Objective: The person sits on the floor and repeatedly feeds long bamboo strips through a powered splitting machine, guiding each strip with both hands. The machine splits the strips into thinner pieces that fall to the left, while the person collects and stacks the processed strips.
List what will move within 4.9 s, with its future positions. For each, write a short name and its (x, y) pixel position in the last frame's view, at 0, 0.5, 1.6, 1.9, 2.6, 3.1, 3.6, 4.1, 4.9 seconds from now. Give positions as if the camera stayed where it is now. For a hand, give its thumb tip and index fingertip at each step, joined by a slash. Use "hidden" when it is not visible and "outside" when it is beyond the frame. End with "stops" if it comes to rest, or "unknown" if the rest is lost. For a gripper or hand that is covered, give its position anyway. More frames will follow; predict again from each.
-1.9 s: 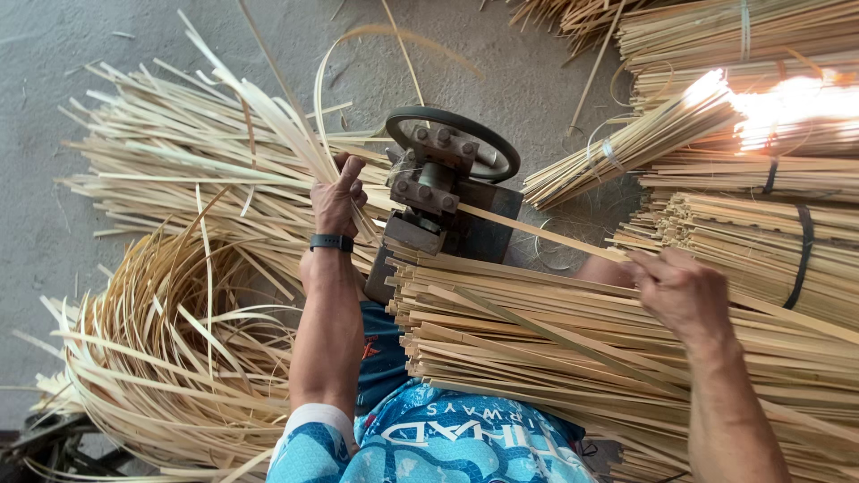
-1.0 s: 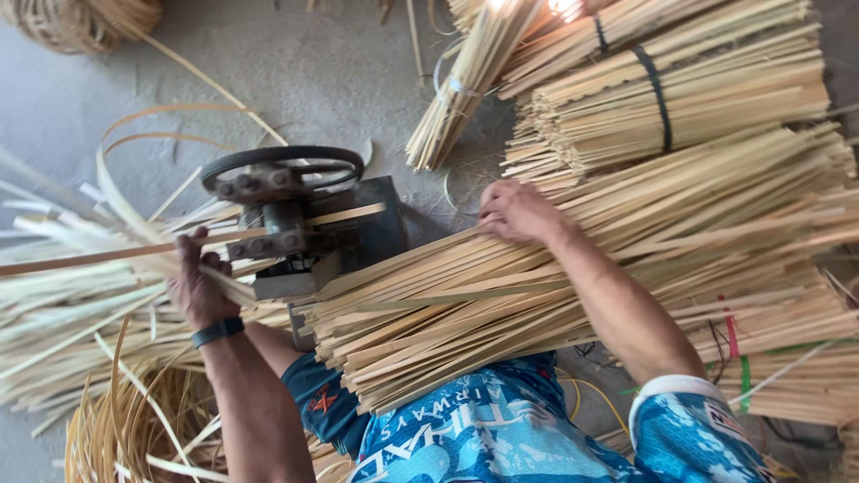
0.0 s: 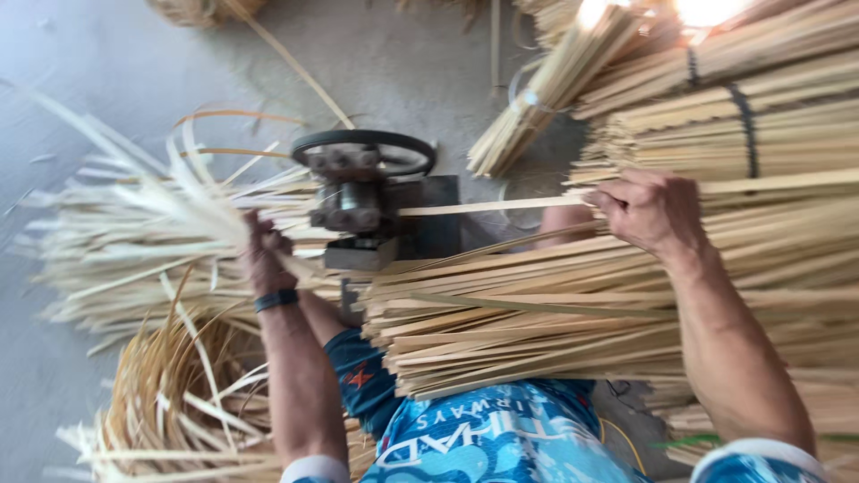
bunch of thin pale bamboo strips: (208, 215) (225, 205) (179, 226) (136, 272) (190, 223) (220, 212) (223, 209) (180, 229) (204, 217)
flat bamboo strip: (631, 195) (527, 208) hidden hidden hidden hidden hidden hidden hidden
flat bamboo strip: hidden hidden (585, 239) (598, 243) (602, 214) (331, 223) (108, 217) hidden hidden
left hand: (245, 217)/(255, 211) (284, 210)/(281, 209) (211, 231)/(232, 230) (150, 278)/(178, 274) (233, 230)/(249, 233) (274, 211)/(287, 212) (266, 212)/(282, 209) (210, 228)/(234, 218) (254, 219)/(266, 220)
right hand: (587, 196)/(597, 191) (544, 209)/(556, 204) (569, 246)/(565, 243) (580, 253)/(576, 249) (555, 225)/(557, 212) (572, 219)/(599, 222) (543, 255)/(545, 247) (584, 233)/(581, 230) (570, 223)/(578, 213)

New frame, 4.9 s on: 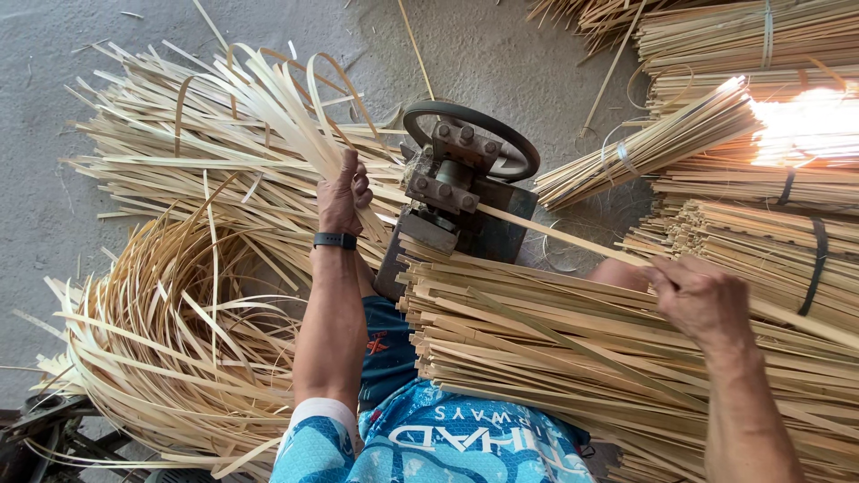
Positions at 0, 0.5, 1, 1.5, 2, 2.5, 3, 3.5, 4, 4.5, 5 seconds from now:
bunch of thin pale bamboo strips: (302, 131) (309, 124) (307, 122) (281, 121) (308, 125) (316, 124) (310, 121) (287, 128) (291, 129) (314, 126) (323, 119)
flat bamboo strip: (671, 272) (538, 228) (277, 126) hidden hidden hidden hidden hidden hidden hidden hidden
flat bamboo strip: hidden hidden hidden (690, 262) (661, 260) (350, 153) (211, 96) hidden hidden hidden hidden
flat bamboo strip: hidden hidden hidden hidden hidden hidden hidden (699, 265) (697, 269) (659, 259) (363, 159)
left hand: (347, 152)/(352, 157) (358, 152)/(369, 157) (352, 144)/(363, 148) (311, 141)/(326, 143) (355, 151)/(357, 155) (351, 149)/(361, 155) (340, 145)/(349, 151) (319, 146)/(337, 152) (328, 158)/(343, 165) (358, 155)/(360, 161) (357, 151)/(367, 156)
right hand: (641, 274)/(651, 267) (631, 272)/(653, 267) (588, 286)/(583, 276) (662, 257)/(670, 256) (595, 245)/(607, 245) (621, 265)/(645, 268) (600, 294)/(598, 290) (679, 271)/(691, 256) (679, 275)/(694, 263) (630, 259)/(659, 267) (625, 283)/(639, 282)

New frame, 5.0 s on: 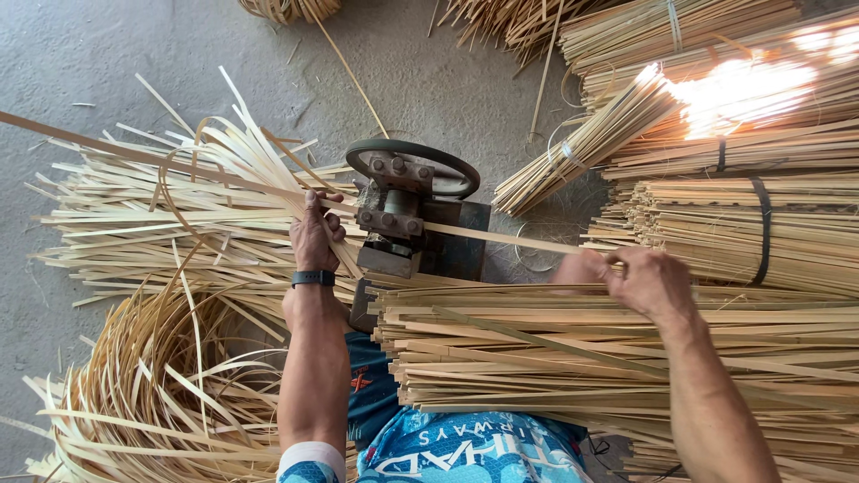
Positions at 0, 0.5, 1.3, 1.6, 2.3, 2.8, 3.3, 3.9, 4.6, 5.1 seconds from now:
bunch of thin pale bamboo strips: (271, 168) (254, 169) (245, 173) (241, 179) (263, 177) (266, 176) (250, 171) (229, 176) (253, 178) (253, 170)
flat bamboo strip: (315, 200) (181, 177) hidden hidden hidden hidden hidden hidden hidden hidden
flat bamboo strip: hidden hidden (652, 254) (650, 250) (585, 250) (307, 201) (170, 185) hidden hidden hidden
flat bamboo strip: hidden hidden hidden hidden hidden hidden hidden (641, 259) (634, 260) (436, 227)
left hand: (309, 192)/(321, 196) (293, 191)/(305, 195) (282, 196)/(294, 195) (276, 198)/(299, 198) (317, 195)/(321, 196) (314, 194)/(322, 198) (294, 191)/(301, 196) (267, 198)/(288, 198) (299, 195)/(303, 194) (277, 197)/(306, 193)
right hand: (586, 274)/(600, 270) (568, 292)/(566, 289) (644, 251)/(640, 246) (641, 246)/(644, 244) (598, 254)/(614, 257) (588, 273)/(610, 273) (567, 288)/(566, 286) (617, 263)/(624, 256) (583, 258)/(586, 253) (580, 261)/(602, 258)

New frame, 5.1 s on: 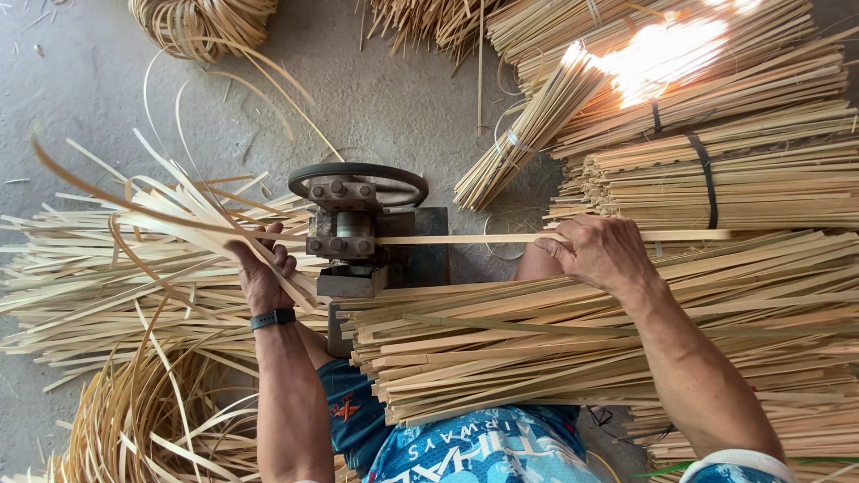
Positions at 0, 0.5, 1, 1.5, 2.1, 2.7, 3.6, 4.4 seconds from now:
bunch of thin pale bamboo strips: (201, 217) (208, 221) (184, 228) (185, 239) (205, 231) (206, 226) (181, 228) (195, 228)
flat bamboo strip: (396, 240) (161, 235) hidden hidden hidden hidden hidden hidden
flat bamboo strip: hidden hidden (592, 274) (609, 233) (591, 229) (296, 240) hidden hidden
flat bamboo strip: hidden hidden hidden hidden hidden hidden (599, 240) (574, 227)
left hand: (230, 240)/(263, 229) (252, 230)/(263, 232) (210, 237)/(230, 232) (214, 245)/(233, 237) (248, 235)/(252, 229) (241, 229)/(251, 232) (210, 242)/(232, 234) (256, 236)/(256, 228)
right hand: (541, 249)/(562, 242) (526, 298)/(528, 285) (550, 289)/(547, 285) (548, 238)/(547, 232) (505, 239)/(522, 236) (498, 243)/(519, 246) (564, 244)/(555, 237) (564, 231)/(573, 229)

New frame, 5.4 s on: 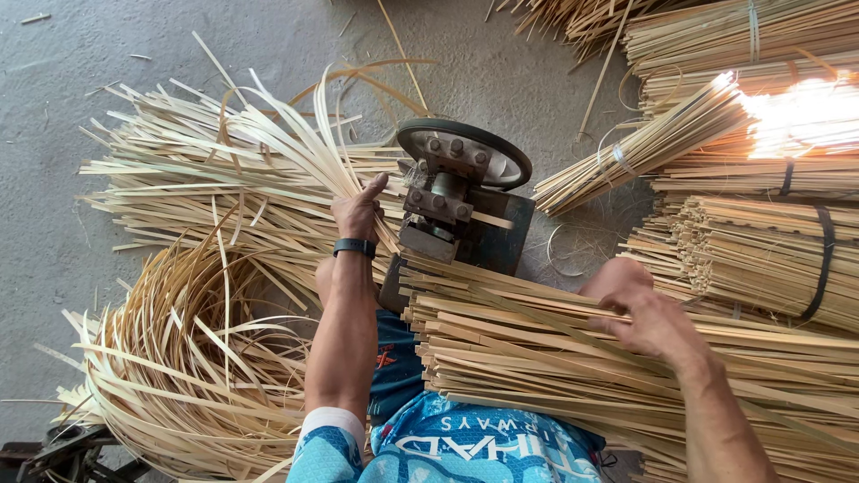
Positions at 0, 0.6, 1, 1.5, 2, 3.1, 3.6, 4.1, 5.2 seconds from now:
bunch of thin pale bamboo strips: (315, 150) (264, 147) (283, 148) (292, 152) (291, 141) outside (142, 437) (167, 446) hidden
flat bamboo strip: hidden (686, 294) (650, 275) (422, 204) (275, 148) hidden hidden hidden hidden
left hand: (383, 175)/(369, 182) (309, 176)/(302, 162) (329, 174)/(336, 179) (355, 173)/(352, 179) (341, 159)/(346, 164) outside (246, 475)/(250, 480) (296, 478)/outside (365, 231)/(376, 238)
right hand: (597, 323)/(602, 310) (654, 300)/(654, 287) (605, 262)/(605, 259) (587, 250)/(622, 258) (606, 270)/(623, 263) (583, 309)/(599, 309) unknown

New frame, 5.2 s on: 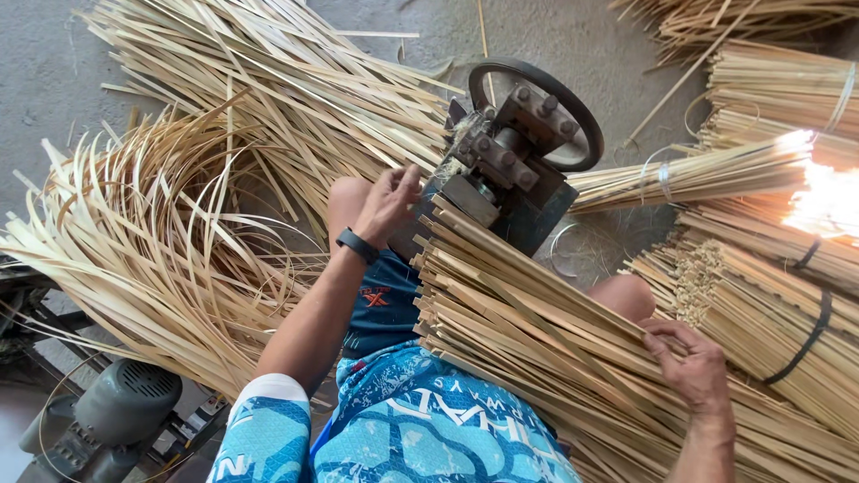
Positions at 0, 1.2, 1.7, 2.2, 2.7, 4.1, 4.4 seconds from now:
flat bamboo strip: (651, 337) (627, 245) (473, 145) (328, 56) (319, 23) hidden hidden
flat bamboo strip: hidden hidden hidden hidden (697, 327) (490, 167) (400, 86)
left hand: (413, 171)/(416, 182) (443, 99)/(444, 95) (437, 96)/(446, 97) (410, 79)/(420, 85) (387, 84)/(397, 75) (423, 101)/(437, 104) (425, 101)/(438, 102)
right hand: (644, 341)/(644, 330) (698, 297)/(712, 308) (678, 299)/(688, 308) (625, 335)/(624, 332) (704, 335)/(709, 320) (667, 291)/(682, 299) (606, 323)/(614, 316)

